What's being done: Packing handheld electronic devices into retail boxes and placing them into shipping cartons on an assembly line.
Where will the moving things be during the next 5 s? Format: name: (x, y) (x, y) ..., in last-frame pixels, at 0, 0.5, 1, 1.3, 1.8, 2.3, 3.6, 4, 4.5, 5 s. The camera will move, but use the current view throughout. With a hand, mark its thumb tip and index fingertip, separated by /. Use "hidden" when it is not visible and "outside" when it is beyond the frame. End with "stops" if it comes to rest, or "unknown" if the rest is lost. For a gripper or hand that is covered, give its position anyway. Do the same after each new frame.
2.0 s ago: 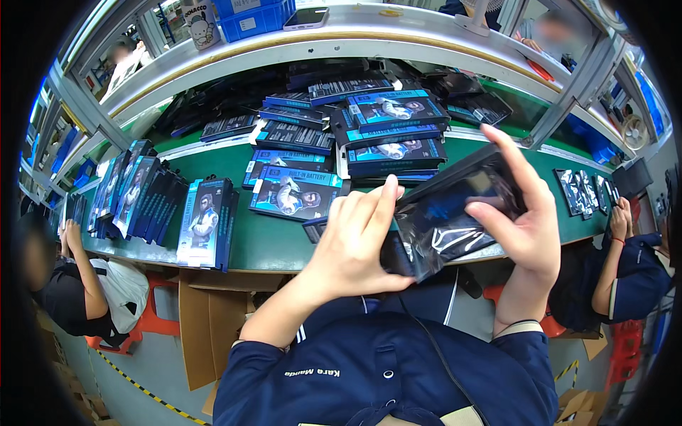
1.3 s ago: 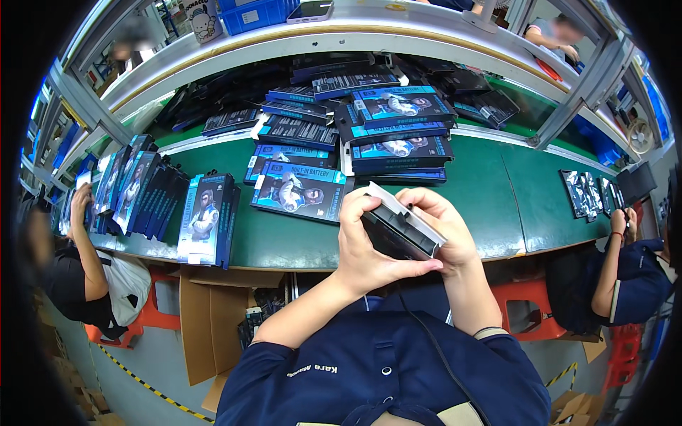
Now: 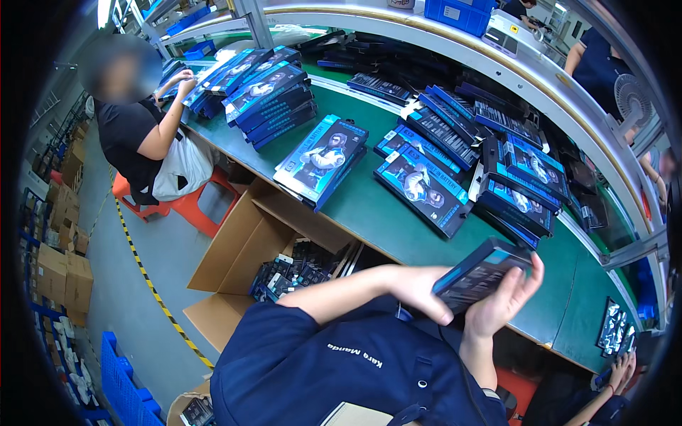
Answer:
blue and black retail box: (482, 277) (310, 156) stops
blue and black retail box: (424, 191) (419, 208) (448, 268) (445, 236) (493, 283) (498, 254) (494, 278) (483, 304) (464, 299) (493, 251)
black tray with bagged battery: (608, 325) (608, 325) (611, 328) (612, 329) (599, 325) (574, 348) (547, 307) (520, 315) (547, 349) hidden
left hand: (446, 323)/(488, 252) (388, 199)/(374, 139) (436, 268)/(441, 247) (442, 223)/(457, 194) (464, 304)/(509, 251) (495, 286)/(509, 228) (475, 306)/(506, 250) (469, 327)/(518, 267) (454, 328)/(520, 265) (498, 294)/(485, 193)
right hand: (516, 271)/(534, 254) (436, 258)/(441, 231) (600, 310)/(608, 318) (605, 317)/(608, 325) (598, 323)/(596, 334) (576, 354)/(573, 355) (557, 313)/(565, 304) (527, 315)/(532, 305) (553, 345)/(588, 322) (498, 281)/(508, 266)

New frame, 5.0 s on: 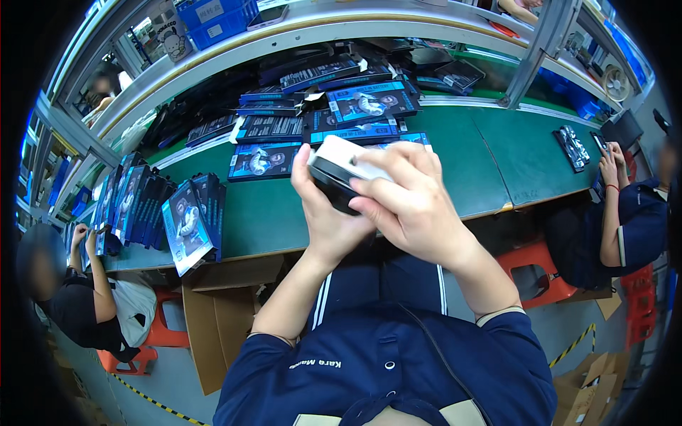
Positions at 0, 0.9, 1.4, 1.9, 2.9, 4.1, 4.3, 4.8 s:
blue and black retail box: (343, 181) (356, 196) (357, 198) (370, 198) (373, 195) (174, 208) (263, 226) (263, 226)
blue and black retail box: (371, 159) (371, 159) (371, 159) (371, 159) (371, 159) (440, 174) (402, 196) (389, 208)
black tray with bagged battery: hidden hidden hidden hidden (542, 156) (542, 156) (542, 156) (564, 166)
left hand: (391, 209)/(301, 146) (325, 173)/(306, 158) (387, 222)/(313, 172) (388, 218)/(315, 170) (392, 221)/(314, 165) (144, 211)/(141, 202) (167, 212)/(150, 201) (383, 215)/(416, 191)
right hand: (366, 200)/(362, 181) (373, 181)/(388, 165) (370, 196)/(374, 173) (340, 179)/(343, 179) (362, 161)/(342, 129) (463, 208)/(422, 188) (425, 218)/(397, 210) (538, 145)/(544, 146)

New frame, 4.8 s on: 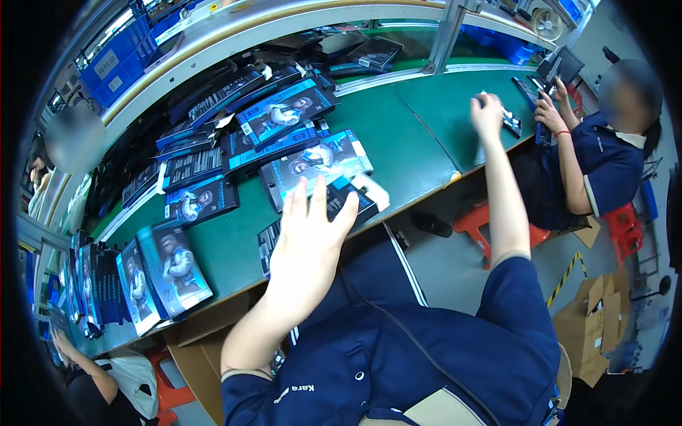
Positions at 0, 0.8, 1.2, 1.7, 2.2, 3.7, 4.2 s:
blue and black retail box: (325, 218) (333, 223) (321, 235) (329, 220) (312, 205) (131, 272) (114, 263)
black tray with bagged battery: (503, 117) (410, 195) (396, 179) (314, 199) hidden hidden hidden
stack of packed retail boxes: (139, 288) (139, 288) (139, 288) (139, 288) (139, 288) (139, 288) (128, 275)
left hand: (319, 229)/(345, 194) (368, 244)/(346, 163) (354, 260)/(317, 164) (372, 231)/(272, 153) (321, 202)/(275, 188) (157, 288)/(111, 269) (132, 280)/(99, 270)
right hand: (470, 102)/(477, 102) (439, 174)/(437, 168) (433, 169)/(435, 154) (347, 197)/(338, 133) (333, 185)/(335, 164) (268, 242)/(273, 233) (158, 311)/(156, 291)

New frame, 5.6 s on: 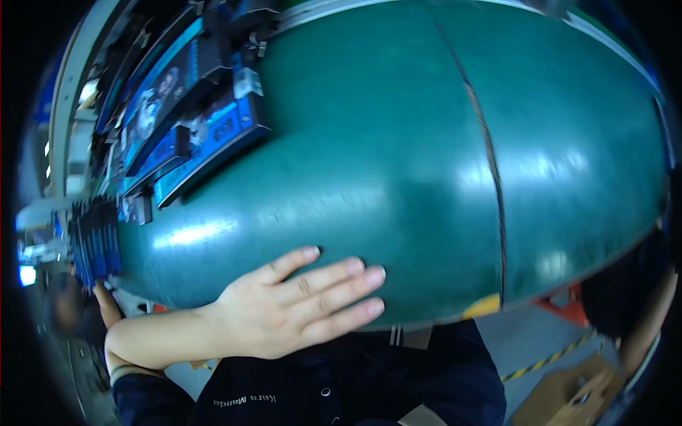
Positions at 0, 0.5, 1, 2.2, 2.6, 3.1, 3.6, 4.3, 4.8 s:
blue and black retail box: hidden hidden hidden (570, 202) (526, 138) (539, 127) (586, 181) (76, 243) (77, 238)

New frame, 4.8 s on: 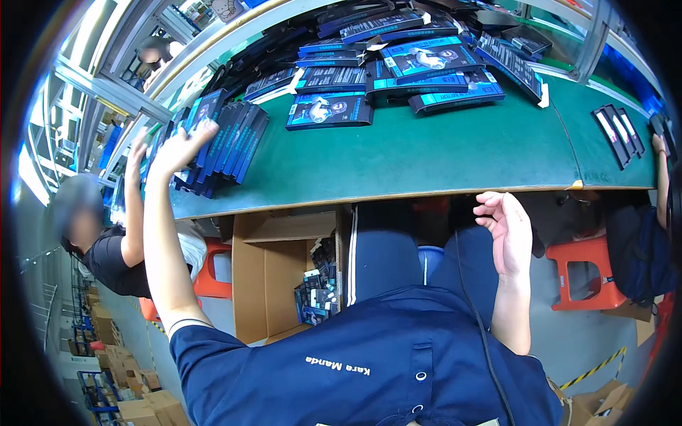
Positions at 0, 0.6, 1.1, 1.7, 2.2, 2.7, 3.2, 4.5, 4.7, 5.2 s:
blue and black retail box: hidden hidden hidden hidden hidden hidden hidden (524, 249) (547, 236) (570, 159)
left hand: (207, 137)/(186, 129) (175, 129)/(160, 128) (368, 126)/(378, 97) (479, 218)/(505, 203) (501, 199)/(522, 196) (496, 196)/(520, 198) (506, 211)/(528, 192) (389, 288)/(390, 279) (390, 283)/(392, 273) (399, 285)/(402, 272)
right hand: (506, 197)/(490, 203) (514, 223)/(503, 224) (486, 268)/(482, 272) (465, 246)/(464, 248) (472, 149)/(461, 150) unknown

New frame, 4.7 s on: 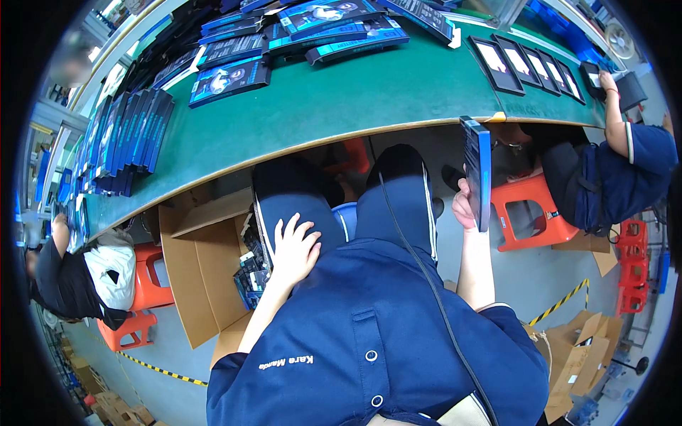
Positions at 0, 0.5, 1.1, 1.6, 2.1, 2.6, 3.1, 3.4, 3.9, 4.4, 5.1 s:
blue and black retail box: (475, 173) (486, 91) outside (420, 8) outside hidden hidden hidden hidden hidden hidden
pile of empty retail boxes: (341, 37) (341, 37) (341, 37) (341, 37) (341, 37) (319, 43) (313, 38) (319, 43) (333, 44) (348, 33) (339, 38)
blue and black retail box: (328, 14) (328, 14) (328, 14) (328, 14) (328, 14) (285, 19) (281, 19) (292, 22) (321, 5) (342, 11) (342, 11)
left hand: (318, 246)/(317, 235) (328, 247)/(328, 233) (331, 242)/(332, 230) (330, 243)/(330, 230) (303, 188)/(302, 166) (312, 68)/(308, 11) (291, 41)/outside (263, 55)/(263, 17) (268, 28)/outside (326, 64)/(315, 0) (243, 115)/(214, 95)
right hand: (483, 186)/(461, 168) (504, 127)/(493, 109) outside/(470, 0) (437, 15)/(437, 11) (448, 8)/outside (342, 59)/(324, 6) (342, 50)/(353, 1) (359, 53)/(362, 4) (357, 53)/(368, 17) (378, 56)/(407, 7) (366, 37)/(398, 7)

